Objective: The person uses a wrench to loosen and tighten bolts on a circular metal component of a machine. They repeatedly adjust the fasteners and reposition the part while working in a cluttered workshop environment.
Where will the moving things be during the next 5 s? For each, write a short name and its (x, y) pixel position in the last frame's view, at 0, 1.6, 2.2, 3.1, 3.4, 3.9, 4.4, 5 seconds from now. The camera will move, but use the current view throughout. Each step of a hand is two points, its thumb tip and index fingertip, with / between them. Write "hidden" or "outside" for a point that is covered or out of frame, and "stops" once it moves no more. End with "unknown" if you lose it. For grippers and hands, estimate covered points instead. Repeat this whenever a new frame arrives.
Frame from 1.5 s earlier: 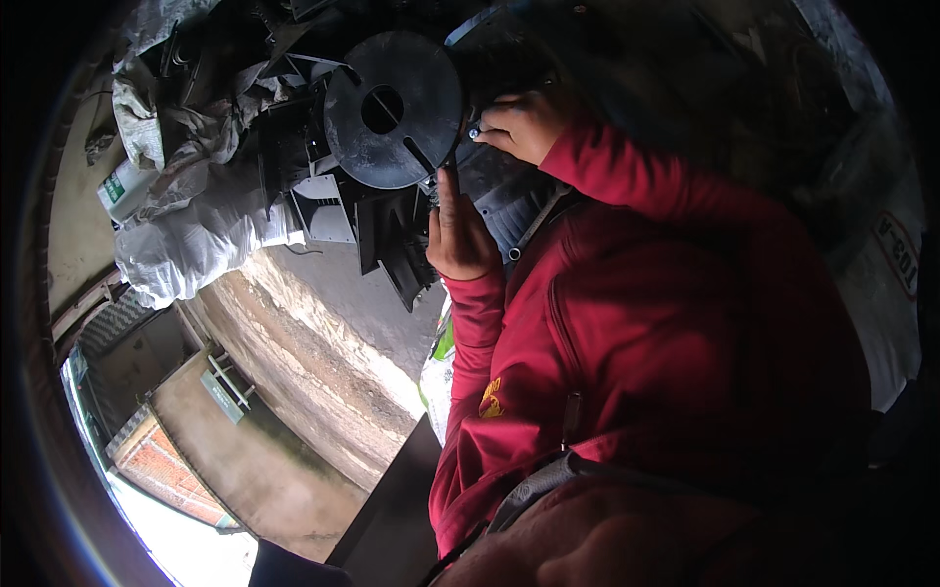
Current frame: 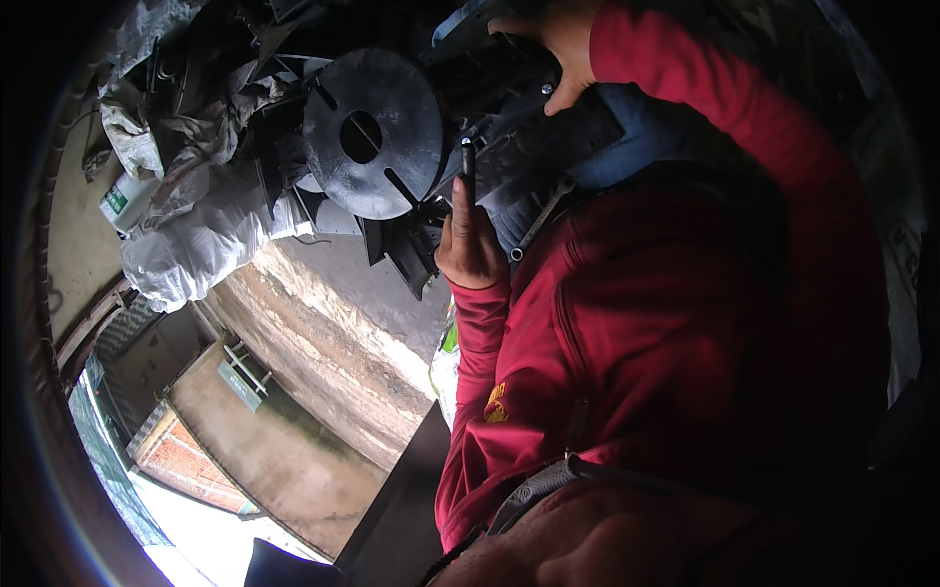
dark socket wrench: (468, 169) (446, 171) (475, 158) (465, 152) (477, 145) (477, 162) (454, 167) (450, 174)
black metal machine assembly with slotted disc: (445, 125) (454, 120) (456, 114) (456, 107) (457, 107) (454, 108) (456, 106) (462, 106)
left hand: (468, 211)/(443, 182) (465, 201)/(432, 172) (477, 208)/(455, 172) (469, 191)/(445, 157) (475, 194)/(460, 156) (463, 198)/(455, 168) (461, 193)/(440, 159) (471, 199)/(448, 168)
right hand: (561, 109)/(505, 24) (557, 111)/(504, 26) (560, 106)/(500, 18) (556, 90)/(488, 17) (558, 89)/(491, 16) (557, 93)/(486, 17) (559, 87)/(494, 18) (557, 95)/(492, 21)

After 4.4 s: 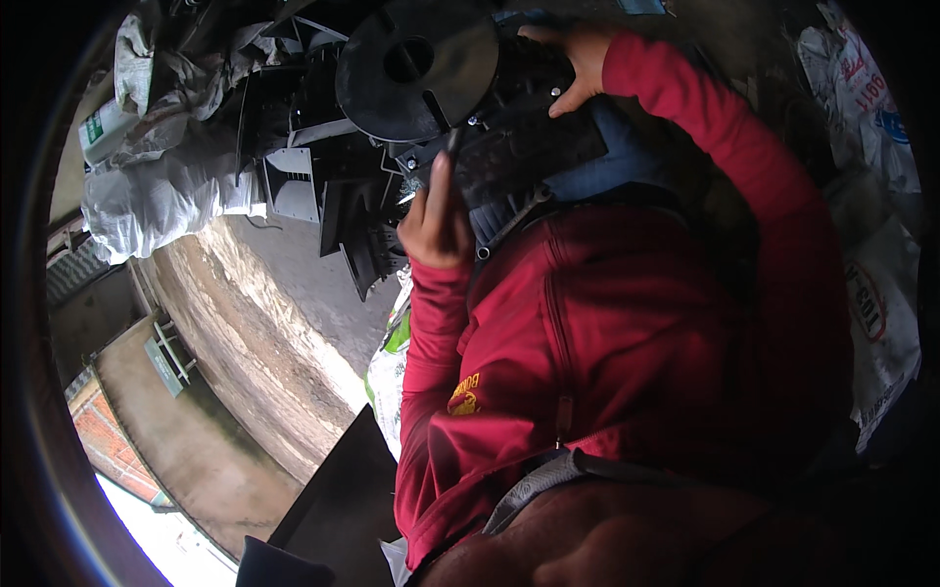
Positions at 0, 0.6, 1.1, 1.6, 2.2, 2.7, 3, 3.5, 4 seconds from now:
dark socket wrench: (451, 150) (447, 154) (451, 140) (460, 144) (438, 151) (459, 137) (476, 143) (439, 148) (457, 132)
left hand: (448, 178)/(442, 136) (457, 185)/(449, 145) (451, 179)/(442, 139) (454, 182)/(448, 141) (451, 183)/(439, 141) (455, 179)/(449, 139) (462, 183)/(464, 144) (439, 193)/(423, 153) (452, 185)/(445, 144)

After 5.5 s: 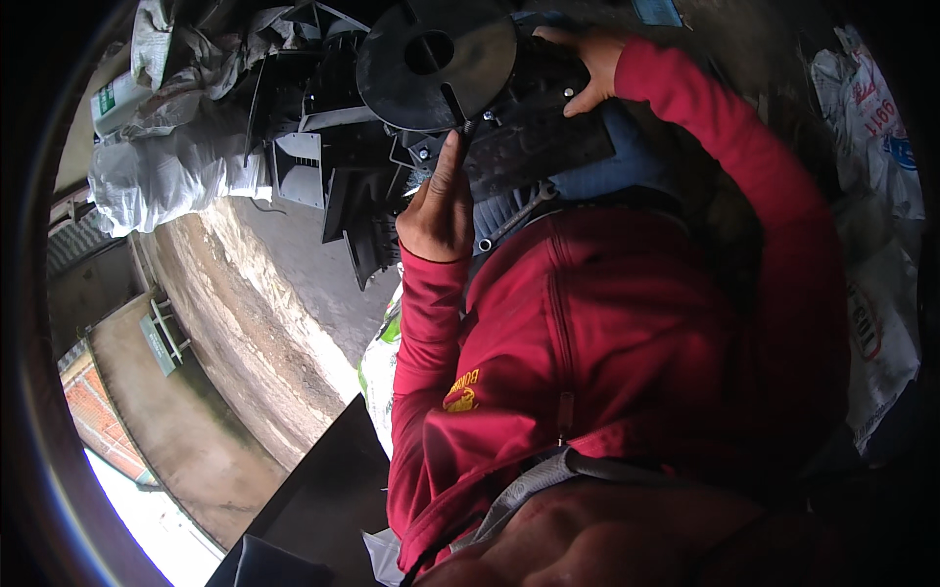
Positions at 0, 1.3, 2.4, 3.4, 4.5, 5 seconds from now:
dark socket wrench: (464, 139) (416, 158) (473, 140) (473, 141) (446, 142) (469, 135)
left hand: (451, 178)/(439, 135) (444, 188)/(384, 134) (452, 181)/(456, 145) (457, 178)/(459, 141) (444, 174)/(444, 140) (447, 180)/(450, 144)

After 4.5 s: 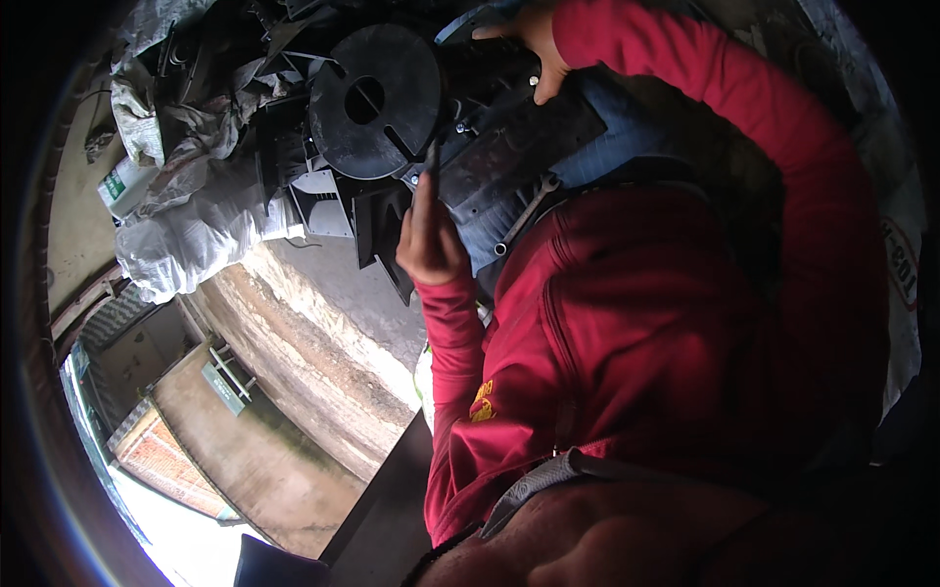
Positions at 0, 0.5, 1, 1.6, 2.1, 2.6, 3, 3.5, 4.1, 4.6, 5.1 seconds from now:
dark socket wrench: (432, 161) (451, 150) (455, 147) (433, 170) (471, 148) (440, 166) (429, 162) (447, 152) (431, 126) (412, 126) (437, 122)
black metal machine assembly with slotted disc: (444, 113) (445, 109) (444, 114) (453, 109) (453, 110) (467, 97) (463, 97) (454, 94) (429, 85) (426, 84) (431, 93)
left hand: (440, 192)/(428, 162) (443, 198)/(433, 165) (451, 193)/(437, 159) (449, 195)/(429, 166) (475, 188)/(462, 151) (456, 200)/(434, 169) (441, 196)/(416, 161) (449, 185)/(450, 151) (428, 165)/(420, 131) (414, 165)/(397, 130) (434, 167)/(417, 131)
right hand: (550, 103)/(475, 37) (548, 104)/(483, 46) (548, 102)/(477, 38) (554, 102)/(483, 33) (555, 90)/(489, 27) (560, 93)/(495, 25) (554, 88)/(494, 24) (552, 88)/(495, 21) (525, 64)/(461, 16) (522, 71)/(449, 15) (535, 85)/(462, 34)

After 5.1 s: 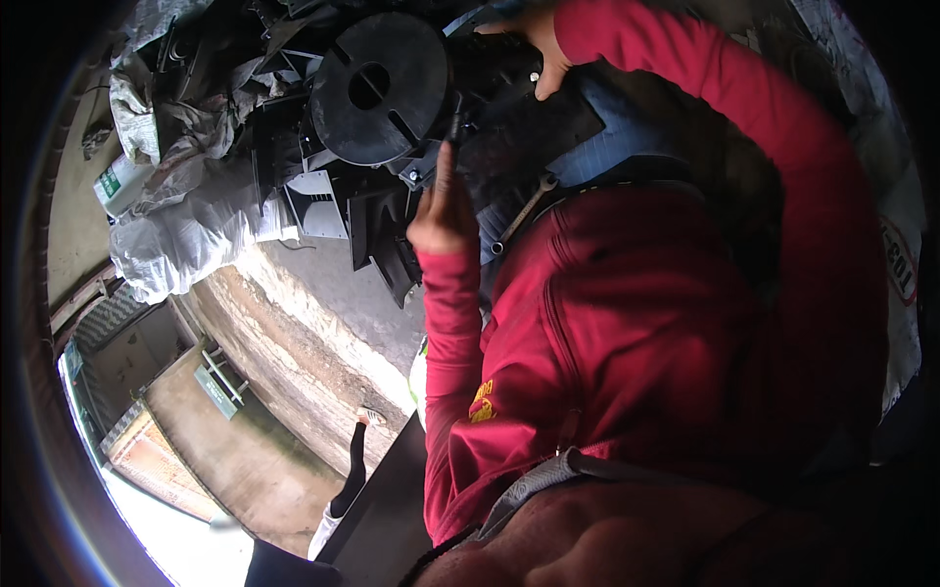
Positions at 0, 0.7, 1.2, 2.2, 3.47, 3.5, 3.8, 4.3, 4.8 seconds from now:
dark socket wrench: (452, 135) (465, 147) (470, 146) (455, 166) (468, 160) (468, 164) (468, 152) (482, 144) (462, 147)
black metal machine assembly with slotted disc: (445, 104) (448, 114) (456, 106) (466, 109) (477, 108) (476, 110) (481, 96) (484, 89) (478, 84)
left hand: (446, 179)/(433, 144) (467, 193)/(454, 155) (465, 197)/(448, 162) (475, 202)/(449, 165) (482, 194)/(461, 161) (483, 194)/(462, 161) (477, 188)/(456, 157) (478, 180)/(467, 145) (470, 183)/(450, 153)
right hand: (550, 102)/(478, 45) (556, 113)/(484, 46) (558, 113)/(487, 47) (564, 105)/(501, 43) (571, 109)/(511, 35) (568, 110)/(509, 36) (569, 97)/(518, 24) (574, 95)/(523, 23) (568, 91)/(516, 25)

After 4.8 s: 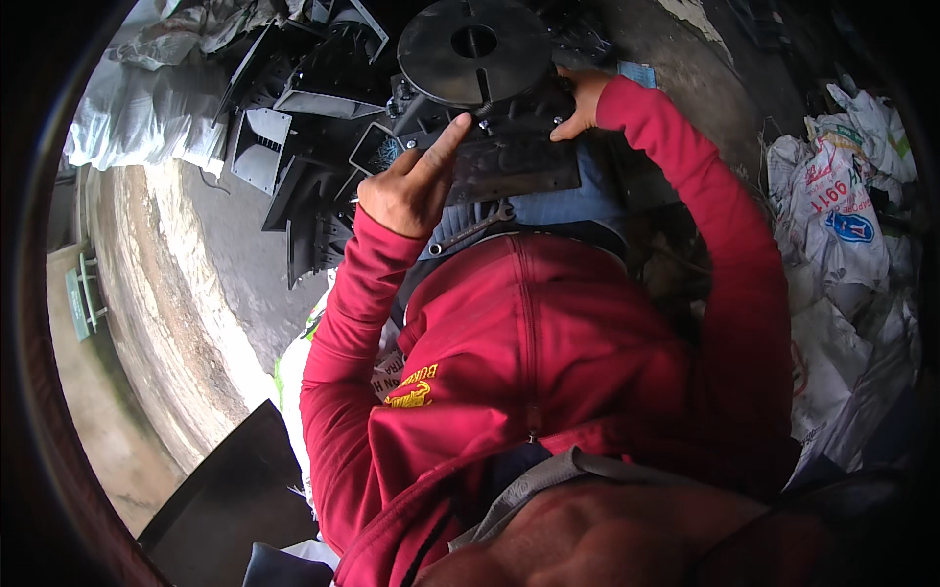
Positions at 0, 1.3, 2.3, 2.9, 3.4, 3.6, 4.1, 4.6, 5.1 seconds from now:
dark socket wrench: (467, 126) (388, 53) (462, 167) (450, 142) (460, 143) (466, 142) (461, 141) (464, 142) (400, 169)
black metal machine assembly with slotted disc: (480, 98) (486, 101) (474, 111) stops
left hand: (449, 164)/(460, 123) (393, 72)/(393, 72) (443, 189)/(456, 159) (434, 177)/(448, 138) (441, 174)/(455, 136) (441, 174)/(455, 138) (446, 174)/(454, 136) (450, 174)/(456, 139) (388, 197)/(387, 167)
right hand: (553, 137)/(539, 68) (542, 154)/(520, 161) (505, 124)/(526, 157) (503, 124)/(528, 160) (503, 125)/(524, 157) (503, 122)/(527, 161) (504, 126)/(480, 154) (502, 127)/(480, 149) (505, 129)/(487, 150)

